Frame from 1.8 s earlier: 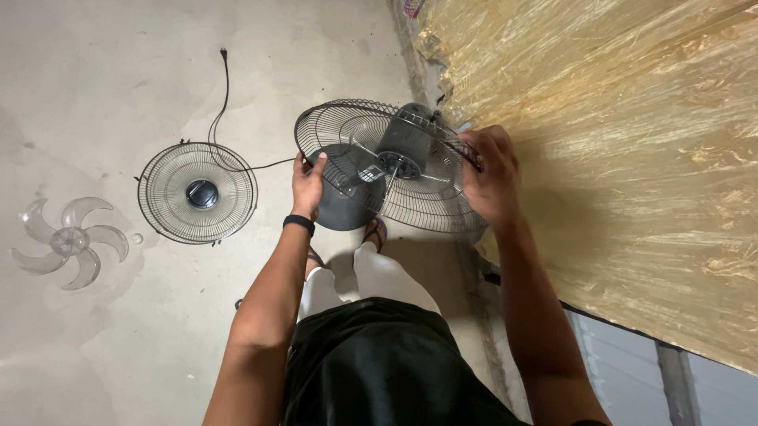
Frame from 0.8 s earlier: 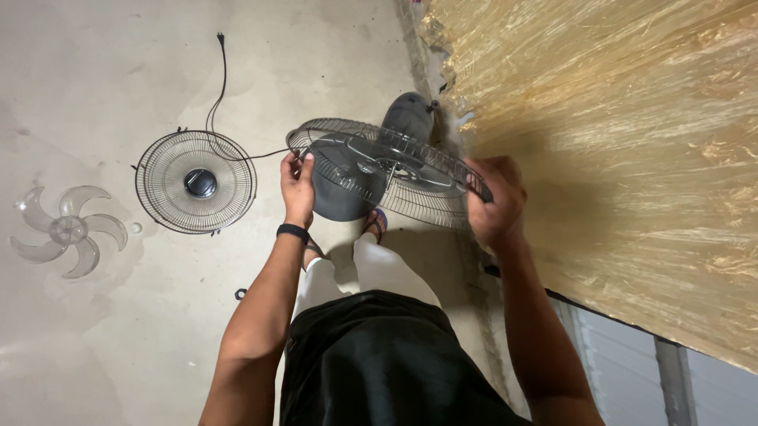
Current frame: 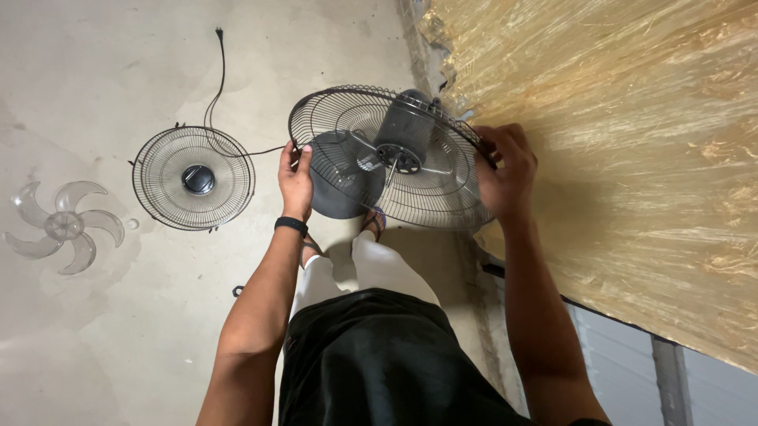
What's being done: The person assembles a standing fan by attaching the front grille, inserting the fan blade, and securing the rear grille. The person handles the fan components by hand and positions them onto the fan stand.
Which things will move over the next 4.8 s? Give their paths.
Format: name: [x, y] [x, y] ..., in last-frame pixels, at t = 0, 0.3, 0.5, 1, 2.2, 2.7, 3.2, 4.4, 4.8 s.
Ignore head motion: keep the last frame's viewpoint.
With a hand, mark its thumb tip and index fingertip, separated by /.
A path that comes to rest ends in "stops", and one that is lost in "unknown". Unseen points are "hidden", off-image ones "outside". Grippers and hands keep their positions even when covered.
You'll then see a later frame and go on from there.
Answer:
left hand: [307, 148]/[294, 140] [308, 150]/[297, 141] [310, 152]/[297, 144] [314, 153]/[306, 144] [316, 149]/[299, 138] [312, 143]/[293, 129] [307, 139]/[289, 124] [305, 134]/[285, 117] [303, 129]/[283, 109]
right hand: [478, 151]/[477, 130] [476, 141]/[476, 119] [474, 138]/[472, 114] [465, 137]/[462, 111] [472, 144]/[469, 123] [477, 156]/[480, 137] [482, 152]/[480, 133] [492, 144]/[493, 131] [497, 145]/[499, 133]

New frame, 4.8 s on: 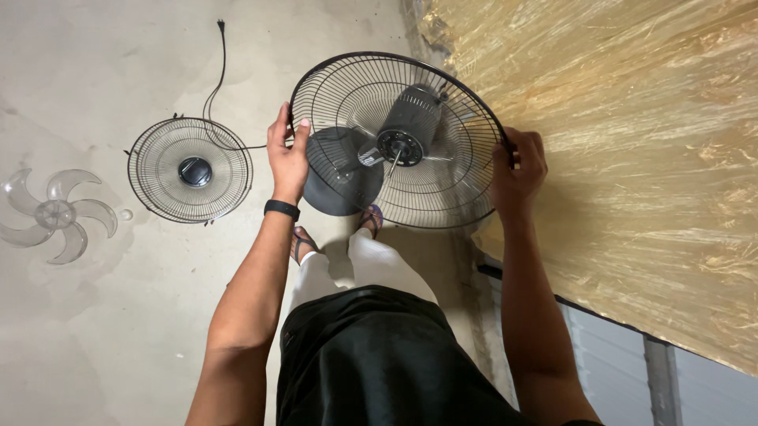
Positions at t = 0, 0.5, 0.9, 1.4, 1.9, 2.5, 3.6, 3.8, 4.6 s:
black wire rear fan grille: [400, 141] [399, 143] [399, 144] [403, 148] [402, 155] [394, 161] [408, 153] [407, 155] [400, 149]
left hand: [305, 123]/[286, 103] [309, 113]/[289, 91] [318, 107]/[297, 79] [322, 102]/[303, 76] [307, 110]/[304, 126] [387, 85]/[369, 81] [471, 129]/[470, 123] [467, 133]/[474, 122] [299, 118]/[302, 127]
right hand: [499, 144]/[502, 132] [497, 165]/[501, 156] [491, 179]/[498, 175] [494, 183]/[499, 178] [489, 197]/[495, 191] [457, 215]/[455, 208] [487, 191]/[492, 185] stops

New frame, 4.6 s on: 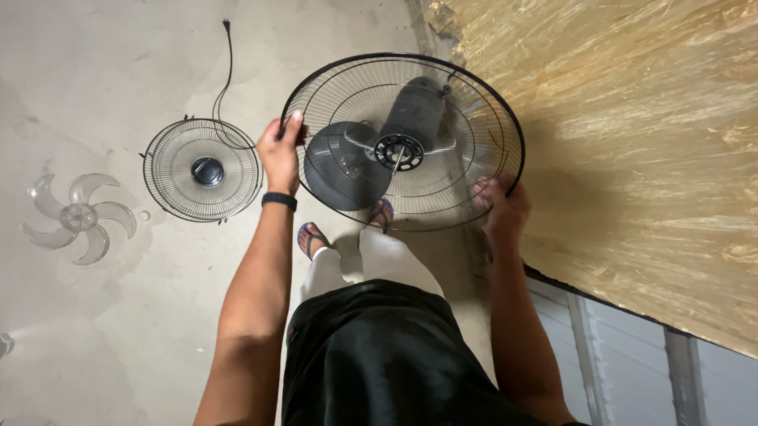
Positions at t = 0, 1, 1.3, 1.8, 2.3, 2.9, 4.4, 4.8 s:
black wire rear fan grille: [402, 143] [400, 147] [398, 142] [398, 141] [398, 142] [402, 142] [426, 124] [426, 124]
left hand: [299, 115]/[302, 124] [335, 165]/[328, 164] [333, 160]/[321, 157] [335, 158]/[329, 156] [339, 153]/[322, 147] [345, 155]/[322, 153] [345, 187]/[332, 188] [298, 283]/[293, 293]
right hand: [492, 183]/[497, 178] [476, 120]/[474, 104] [473, 109]/[470, 96] [469, 105]/[466, 93] [470, 112]/[469, 97] [471, 115]/[470, 99] [487, 137]/[528, 106] [376, 222]/[377, 205]

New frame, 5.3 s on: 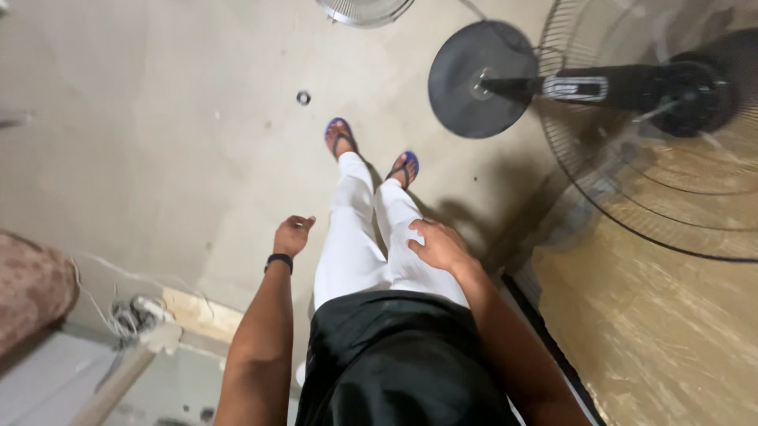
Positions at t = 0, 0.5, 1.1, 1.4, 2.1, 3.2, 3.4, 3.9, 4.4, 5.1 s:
black plastic lock nut: [303, 98] [303, 98] [303, 98] [323, 106] [349, 125] [481, 172] [512, 187] [560, 161] [567, 113] [577, 92]
left hand: [313, 218]/[303, 223] [322, 166]/[314, 169] [332, 119]/[325, 112] [328, 108]/[320, 93] [351, 126]/[350, 109] [507, 226]/[511, 193] [537, 250]/[545, 220] [580, 214]/[585, 173] [578, 148]/[579, 101] [587, 124]/[591, 76]
right hand: [410, 243]/[412, 229] [398, 203]/[404, 197] [380, 186]/[384, 185] [379, 175]/[383, 174] [378, 181]/[383, 179] [490, 196]/[493, 193] [519, 211]/[525, 208] [579, 186]/[593, 172] outside outside

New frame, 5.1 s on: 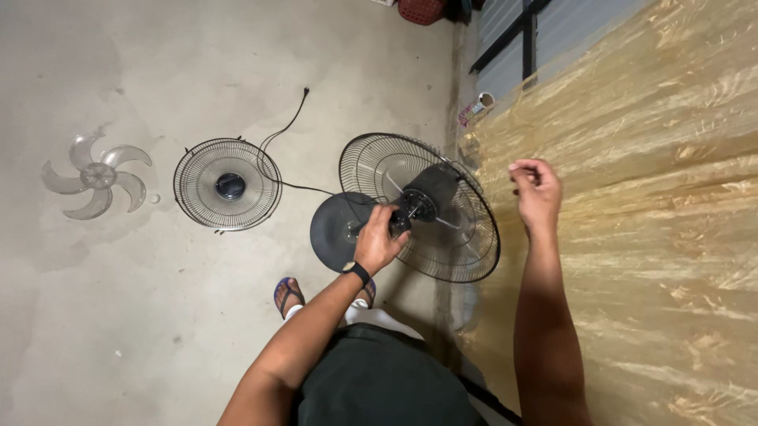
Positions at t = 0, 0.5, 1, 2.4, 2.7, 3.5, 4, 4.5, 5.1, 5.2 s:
left hand: [407, 233]/[396, 208] [412, 222]/[397, 201] stops
right hand: [512, 167]/[517, 164] [462, 158]/[465, 154] [432, 172]/[430, 162] stops

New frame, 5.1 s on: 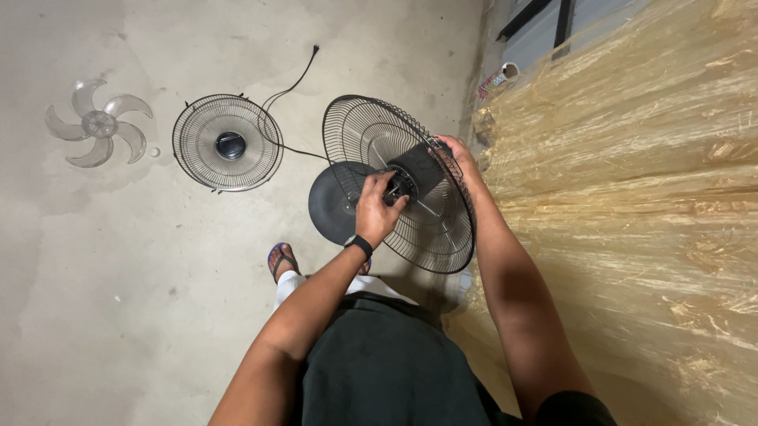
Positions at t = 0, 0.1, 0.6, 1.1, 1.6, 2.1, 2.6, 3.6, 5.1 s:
right hand: [432, 151]/[432, 138] [432, 151]/[433, 138] [432, 153]/[434, 138] [476, 211]/[468, 179] [475, 212]/[477, 200] [467, 213]/[475, 202] [454, 163]/[459, 146] [438, 164]/[444, 146] [442, 158]/[441, 145]

